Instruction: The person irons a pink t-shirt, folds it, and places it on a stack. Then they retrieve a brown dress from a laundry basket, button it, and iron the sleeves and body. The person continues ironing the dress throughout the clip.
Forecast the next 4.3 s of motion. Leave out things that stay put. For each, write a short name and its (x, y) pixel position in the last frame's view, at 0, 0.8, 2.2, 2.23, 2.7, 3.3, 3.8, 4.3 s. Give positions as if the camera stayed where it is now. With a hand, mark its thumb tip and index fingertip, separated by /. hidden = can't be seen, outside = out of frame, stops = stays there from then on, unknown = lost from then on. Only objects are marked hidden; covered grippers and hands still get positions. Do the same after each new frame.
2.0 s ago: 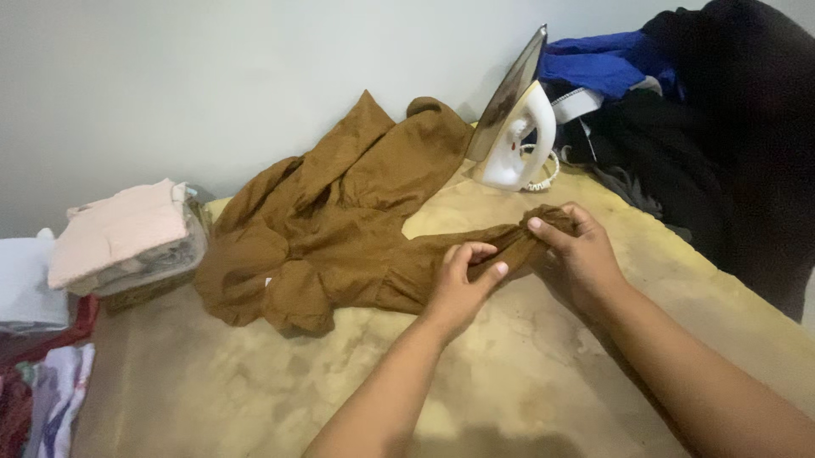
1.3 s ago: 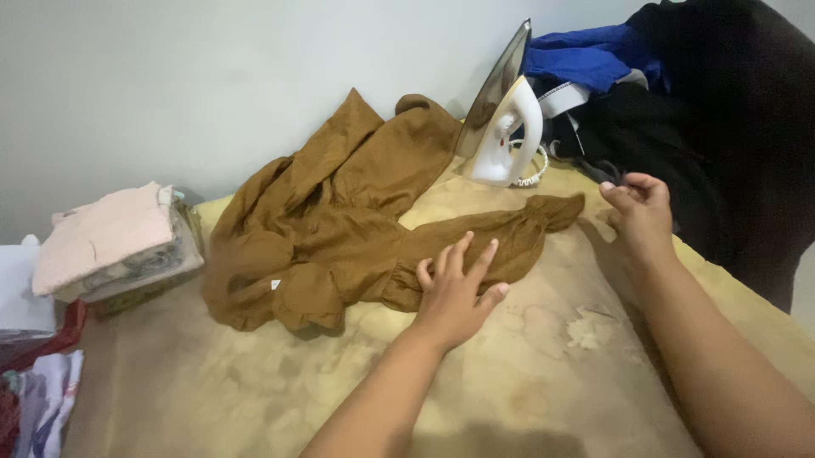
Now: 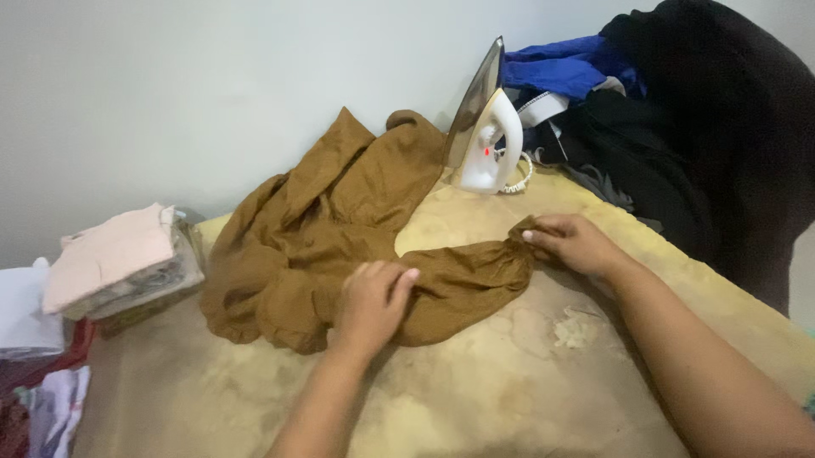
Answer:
brown button-front dress: (334, 239) (335, 237) (306, 233) (306, 233) (302, 238) (280, 230) (287, 230) (270, 238)
white electric iron: (485, 130) (485, 130) (373, 270) (369, 268) (364, 308) (306, 293) (290, 296) (304, 275)
left hand: (415, 274)/(407, 277) (454, 303)/(427, 257) (253, 274)/(241, 288) (251, 274)/(239, 287) (237, 278)/(214, 275) (276, 304)/(247, 283) (267, 312)/(257, 298) (264, 312)/(270, 310)
right hand: (524, 234)/(527, 245) (481, 264)/(488, 230) (365, 261)/(389, 239) (361, 257)/(384, 235) (368, 298)/(380, 265) (304, 273)/(327, 245) (298, 274)/(320, 247) (316, 242)/(342, 223)

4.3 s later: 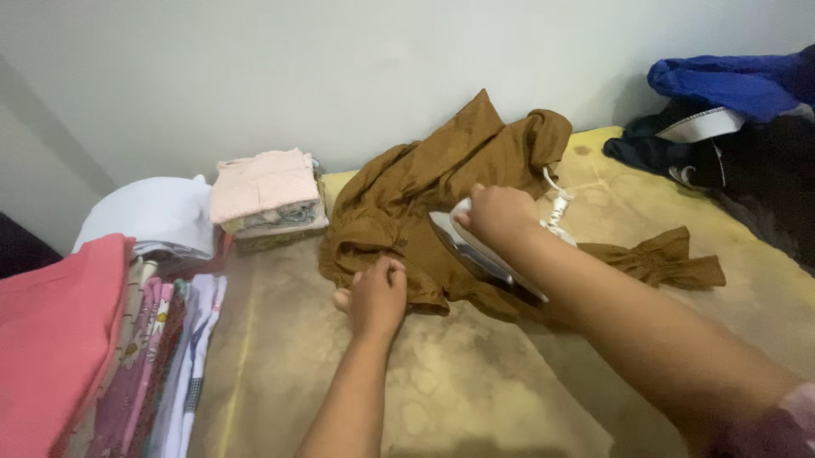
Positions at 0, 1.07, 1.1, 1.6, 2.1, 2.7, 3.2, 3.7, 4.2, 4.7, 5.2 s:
brown button-front dress: (427, 204) (452, 208) (452, 208) (452, 208) (461, 208) (417, 223) (509, 131) outside (474, 245) (480, 275) (458, 256)
white electric iron: (490, 248) (591, 295) (592, 295) (672, 249) (726, 211) (775, 225) stops
left hand: (397, 272)/(400, 272) (465, 255)/(457, 234) (484, 256)/(477, 232) (522, 295)/(484, 253) (471, 302)/(485, 290) (231, 267)/(236, 234) (121, 110)/(116, 63) outside (272, 269)/(291, 272) (312, 370)/(300, 326) (324, 285)/(284, 261)
right hand: (456, 218)/(482, 204) (547, 274)/(576, 258) (548, 274)/(577, 256) (620, 218)/(648, 198) (685, 163)/(707, 141) (545, 190)/(510, 199) outside outside (663, 298)/(653, 297) (723, 344)/(706, 329) (519, 284)/(518, 241)

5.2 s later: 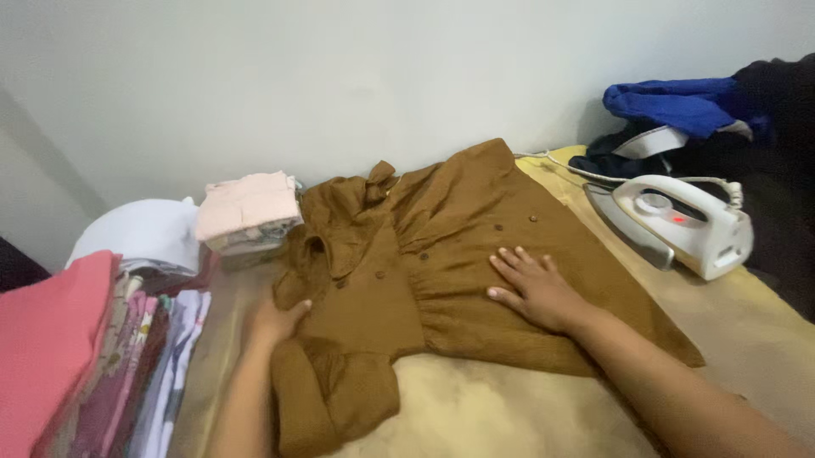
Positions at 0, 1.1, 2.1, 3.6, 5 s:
brown button-front dress: (436, 270) (419, 276) (435, 277) (432, 269) (435, 278)
white electric iron: (675, 225) (516, 262) (560, 287) (603, 278) (477, 336)
left hand: (312, 303)/(275, 282) (321, 278)/(305, 271) (318, 302)/(295, 285) (313, 299)/(295, 286) (318, 299)/(296, 296)
right hand: (491, 292)/(490, 254) (500, 239)/(499, 219) (526, 250)/(536, 235) (574, 234)/(588, 229) (456, 317)/(453, 290)

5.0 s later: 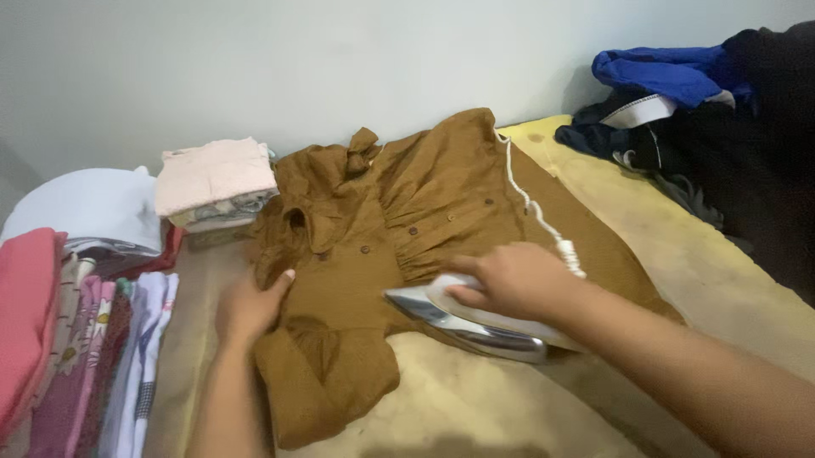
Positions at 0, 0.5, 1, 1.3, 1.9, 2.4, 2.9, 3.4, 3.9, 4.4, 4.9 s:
brown button-front dress: (418, 252) (408, 252) (401, 250) (413, 249) (415, 248) (410, 246) (413, 251) (413, 250) (443, 266) (473, 350) (443, 320)
white electric iron: (478, 318) (506, 282) (479, 262) (564, 269) (598, 292) (465, 324) (630, 267) (678, 216) (670, 216) stops
left hand: (292, 275)/(266, 272) (289, 273)/(266, 265) (287, 275)/(262, 268) (285, 276)/(260, 267) (284, 275)/(255, 270) (291, 278)/(263, 271) (287, 273)/(267, 272) (238, 314)/(204, 314) (291, 410)/(300, 333) (247, 361)/(231, 338) (279, 288)/(265, 288)
right hand: (450, 295)/(444, 266) (471, 243)/(485, 235) (444, 221)/(458, 211) (532, 228)/(539, 213) (580, 268)/(570, 239) (447, 301)/(453, 282) (616, 232)/(623, 216) (612, 225)/(615, 213) (641, 311)/(628, 293) (666, 335)/(669, 334) (511, 185)/(516, 181)

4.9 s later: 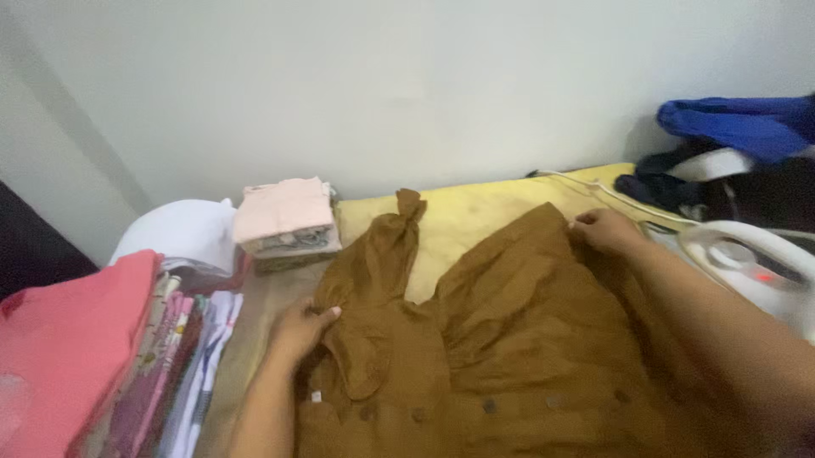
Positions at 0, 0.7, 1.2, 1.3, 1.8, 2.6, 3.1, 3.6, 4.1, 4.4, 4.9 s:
brown button-front dress: (490, 363) (477, 367) (490, 369) (490, 368) (495, 380) (475, 409) (487, 407) (476, 391) (480, 378) (482, 380) (491, 379)
white electric iron: (745, 274) (745, 274) (745, 274) (747, 277) (599, 311) (372, 348) (423, 345) (503, 332) (577, 270) (603, 275) (694, 333)
left hand: (337, 312)/(325, 311) (315, 309)/(297, 305) (316, 311)/(293, 308) (316, 310)/(293, 309) (304, 337)/(297, 314) (260, 373)/(268, 380) (270, 356)/(281, 356) (319, 326)/(308, 331) stops
right hand: (570, 230)/(576, 227) (489, 307)/(478, 281) (642, 255)/(650, 225) (695, 244)/(713, 211) (581, 298)/(572, 274) (333, 342)/(338, 317) (390, 324)/(392, 296) (465, 309)/(472, 284) (545, 231)/(559, 224) (563, 238)/(578, 227) (654, 320)/(648, 286)

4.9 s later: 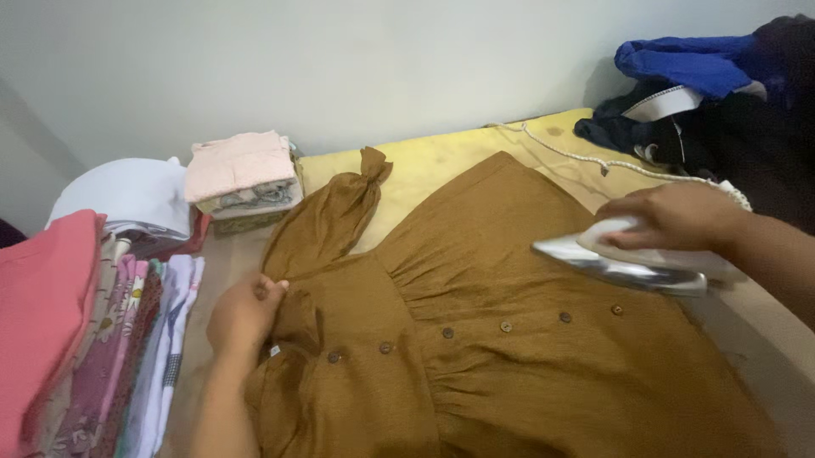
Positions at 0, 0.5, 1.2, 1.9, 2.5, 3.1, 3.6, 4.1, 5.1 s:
brown button-front dress: (458, 318) (458, 336) (452, 315) (454, 311) (490, 373) outside (235, 428) (353, 325) (365, 320)
white electric iron: (637, 254) (508, 294) (514, 205) (603, 184) (651, 187) stops
left hand: (284, 284)/(268, 291) (281, 288)/(266, 293) (280, 288)/(265, 297) (276, 290)/(258, 295) (345, 361)/(349, 306) outside (78, 246)/(99, 125) (329, 247)/(322, 235) (320, 266)/(318, 257)
right hand: (604, 247)/(598, 218) (483, 303)/(467, 267) (481, 189)/(493, 173) (569, 157)/(587, 144) (375, 306)/(329, 294) (346, 318)/(342, 307) (363, 354)/(340, 308) (533, 245)/(531, 219) (535, 239)/(542, 254)

